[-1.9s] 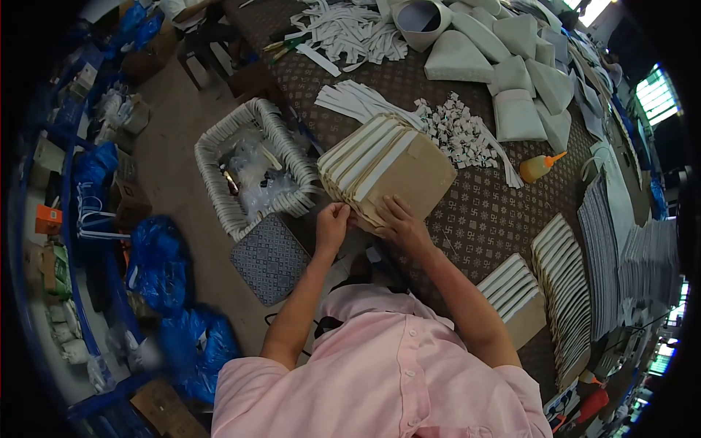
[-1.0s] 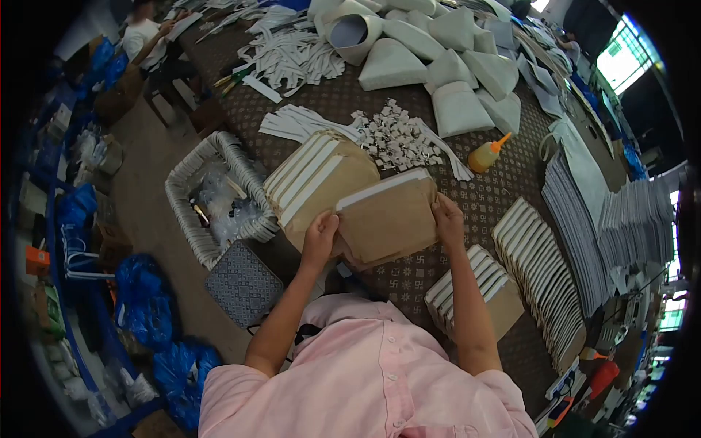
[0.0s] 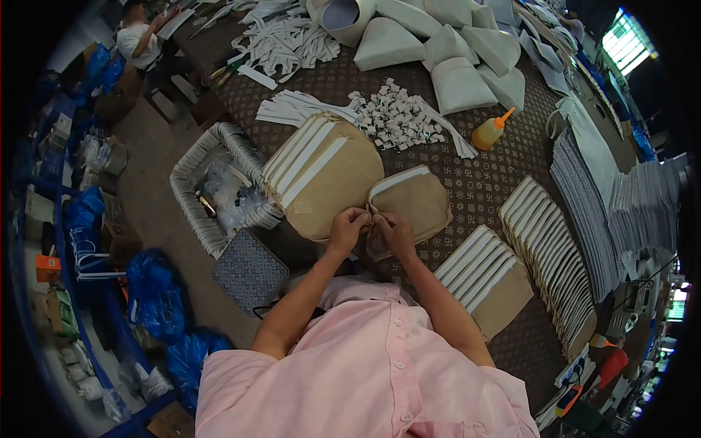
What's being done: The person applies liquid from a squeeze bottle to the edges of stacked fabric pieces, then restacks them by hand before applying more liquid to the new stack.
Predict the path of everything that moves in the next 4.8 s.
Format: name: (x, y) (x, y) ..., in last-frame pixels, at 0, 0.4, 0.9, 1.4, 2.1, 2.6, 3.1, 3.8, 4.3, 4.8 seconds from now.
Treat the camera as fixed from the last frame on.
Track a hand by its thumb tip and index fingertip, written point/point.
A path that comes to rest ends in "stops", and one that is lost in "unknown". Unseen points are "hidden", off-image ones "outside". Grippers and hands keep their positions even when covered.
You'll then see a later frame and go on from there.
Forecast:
tan fabric pouch with white strip: (411, 208) (464, 199) (413, 215) (408, 219) (402, 224) (403, 223) (401, 224) (445, 211) hidden hidden
tan fabric pouch with white strip: hidden (393, 216) (386, 189) (390, 186) stops
tan fabric pouch with white strip: (335, 186) (335, 186) (335, 186) (335, 186) (335, 186) (335, 186) (332, 188) (384, 191) (425, 228) (410, 233)
left hand: (365, 214)/(368, 214) (350, 210)/(352, 213) (356, 216)/(361, 221) (373, 230)/(364, 230) (361, 237)/(353, 229) (364, 239)/(357, 232) (307, 228)/(306, 246) (389, 251)/(389, 244) (370, 236)/(372, 235) (374, 244)/(366, 254)
right hand: (377, 219)/(377, 217) (491, 189)/(484, 202) (371, 229)/(376, 232) (447, 205)/(450, 203) (444, 206)/(448, 204) (444, 203)/(447, 203) (440, 203)/(446, 199) (383, 238)/(384, 199) (465, 225)/(462, 215) (447, 216)/(449, 210)

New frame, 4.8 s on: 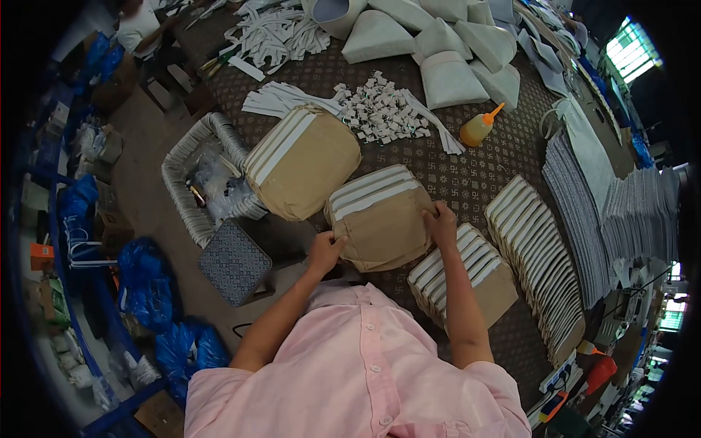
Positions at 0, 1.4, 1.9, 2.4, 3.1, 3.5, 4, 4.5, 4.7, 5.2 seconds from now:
tan fabric pouch with white strip: (386, 228) (383, 225) (422, 251) (504, 326) (493, 321) (491, 322) (495, 326) (496, 308) stops
tan fabric pouch with white strip: (311, 165) (311, 165) (311, 165) (311, 165) (311, 165) (311, 165) (311, 165) (311, 163) (308, 162) (392, 169)
left hand: (349, 238)/(341, 248) (343, 225)/(333, 228) (376, 246)/(370, 247) (474, 342)/(468, 340) (466, 338)/(459, 338) (465, 338)/(457, 338) (377, 306)/(377, 304) (268, 201)/(274, 205) (265, 193)/(270, 198) (261, 189)/(258, 192)
right hand: (427, 212)/(430, 207) (417, 197)/(423, 197) (472, 224)/(477, 224) (533, 301)/(537, 299) (518, 293)/(521, 288) (518, 292)/(524, 286) (495, 316)/(506, 305) (306, 235)/(306, 208) (284, 204)/(278, 187) (426, 155)/(422, 147)

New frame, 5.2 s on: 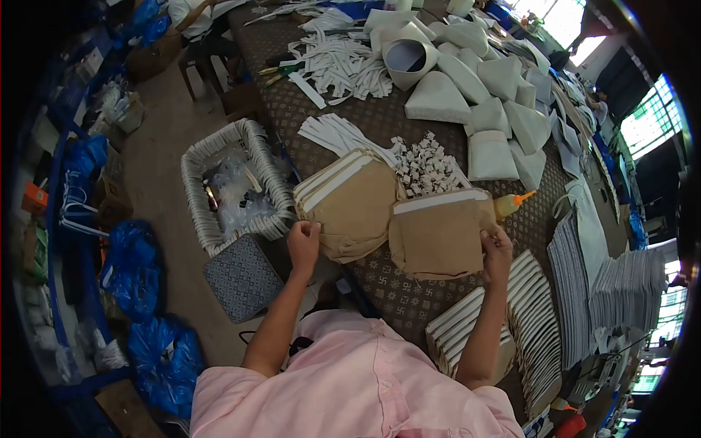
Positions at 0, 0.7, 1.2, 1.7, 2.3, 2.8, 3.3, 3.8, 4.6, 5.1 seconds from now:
tan fabric pouch with white strip: (440, 234) (435, 251) (430, 224) (430, 224) (430, 224) (430, 224) (430, 224) (430, 224) hidden hidden
tan fabric pouch with white strip: (350, 210) (358, 208) (398, 191) (456, 264) (432, 258) (432, 258) (439, 257) (448, 255) stops
tan fabric pouch with white strip: hidden hidden hidden (360, 217) (360, 217) (360, 217) (359, 215) (362, 216) (360, 219) (386, 266)
left hand: (316, 224)/(310, 225) (318, 219)/(311, 228) (345, 217)/(340, 213) (418, 241)/(420, 247) (417, 246)/(410, 241) (415, 248)/(406, 230) (380, 249)/(368, 248) (331, 234)/(326, 249) (325, 227)/(317, 230) (336, 227)/(346, 223)
right hand: (481, 233)/(478, 225) (463, 237)/(471, 223) (438, 215)/(437, 194) (490, 267)/(493, 257) (467, 256)/(468, 255) (466, 256)/(468, 255) (457, 253)/(469, 241) (351, 253)/(349, 227) (403, 205)/(395, 215) (463, 268)/(467, 254)

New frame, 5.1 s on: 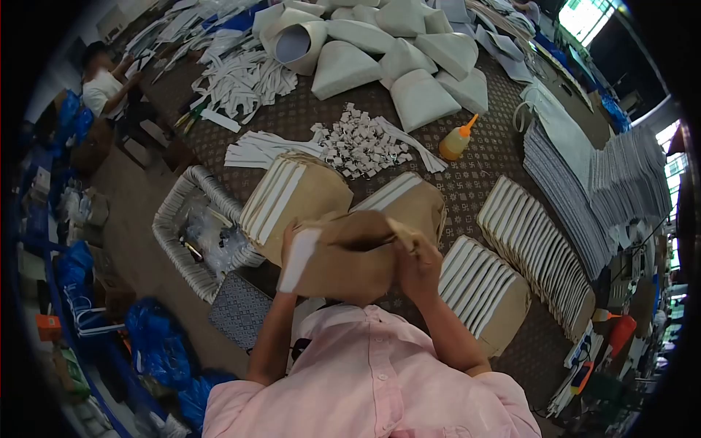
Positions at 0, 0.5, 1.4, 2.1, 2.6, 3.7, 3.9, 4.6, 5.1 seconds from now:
tan fabric pouch with white strip: (345, 257) (410, 237) (407, 230) (400, 230) (436, 295) (511, 327) (507, 326) (507, 326) (514, 325)
left hand: (283, 240)/(292, 231) (376, 247)/(375, 251) (375, 239)/(363, 251) (368, 234)/(360, 245) (395, 289)/(387, 296) (495, 353)/(490, 355) (489, 350)/(484, 352) (474, 355)/(468, 355) (290, 298)/(294, 299)
right hand: (395, 242)/(393, 225) (455, 225)/(454, 219) (447, 216)/(452, 221) (429, 198)/(431, 194) (483, 275)/(487, 269) (533, 301)/(534, 295) (529, 300)/(530, 291) (519, 324)/(524, 315) (502, 306)/(504, 299)

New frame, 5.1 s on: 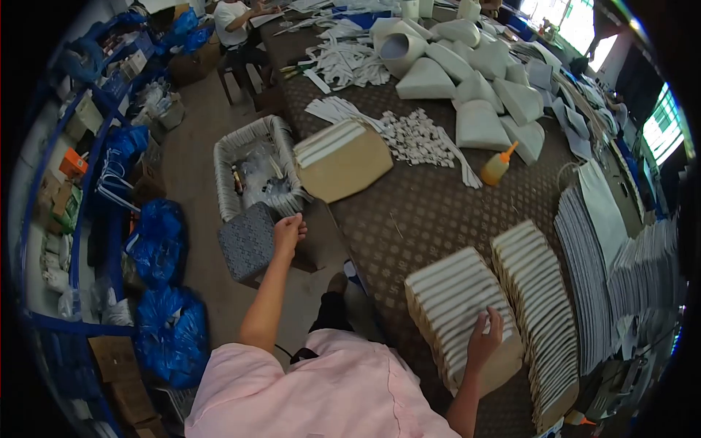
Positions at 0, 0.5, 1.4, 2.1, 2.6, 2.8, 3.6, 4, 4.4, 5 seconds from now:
tan fabric pouch with white strip: (346, 164) (350, 160) (412, 188) (406, 167) hidden hidden hidden hidden hidden hidden
tan fabric pouch with white strip: hidden hidden (337, 104) (418, 184) (419, 179) (418, 180) (409, 167) (409, 167) hidden hidden
tan fabric pouch with white strip: hidden hidden hidden (341, 160) (341, 160) (341, 160) (338, 155) (345, 155) (424, 209) (420, 212)
left hand: (300, 214)/(301, 219) (312, 169)/(315, 177) (314, 143)/(317, 156) (383, 207)/(381, 215) (381, 199)/(375, 208) (382, 200)/(374, 207) (310, 170)/(308, 183) (318, 157)/(319, 157) (382, 195)/(382, 201) (385, 201)/(380, 210)
right hand: (483, 313)/(488, 306) (330, 183)/(329, 159) (386, 177)/(397, 141) (439, 217)/(442, 215) (436, 208)/(437, 212) (434, 209)/(439, 214) (345, 185)/(344, 158) (366, 153)/(365, 136) (434, 206)/(439, 206) (432, 216)/(437, 218)

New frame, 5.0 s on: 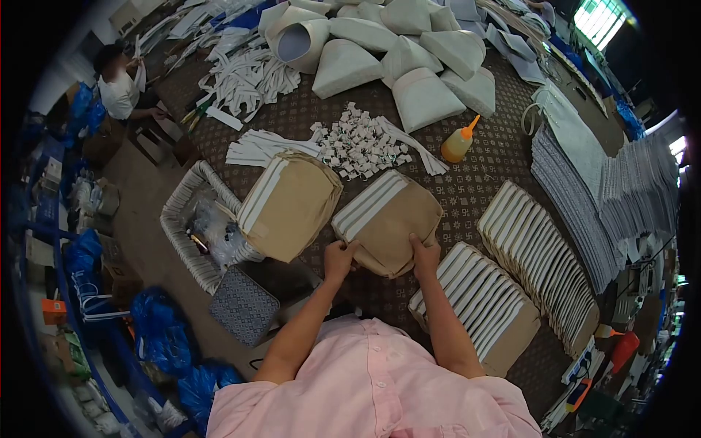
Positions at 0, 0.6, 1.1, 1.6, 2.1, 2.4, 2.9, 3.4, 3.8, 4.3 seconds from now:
tan fabric pouch with white strip: (395, 228) (398, 228) (392, 229) (420, 268) (511, 386) (532, 368) (527, 355) (525, 353) (534, 360) (518, 359)
left hand: (357, 242)/(355, 251) (354, 242)/(349, 253) (351, 239)/(346, 246) (363, 269)/(356, 279) (482, 384)/(475, 384) (503, 386)/(497, 389) (494, 373)/(488, 378) (492, 373)/(484, 379) (480, 376)/(475, 376) (299, 296)/(303, 296)
right hand: (411, 236)/(416, 231) (422, 236)/(425, 234) (414, 195)/(420, 187) (461, 235)/(468, 232) (539, 372)/(542, 373) (551, 343)/(554, 337) (540, 325)/(541, 318) (537, 323)/(540, 314) (524, 356)/(530, 347) (500, 327)/(502, 318)

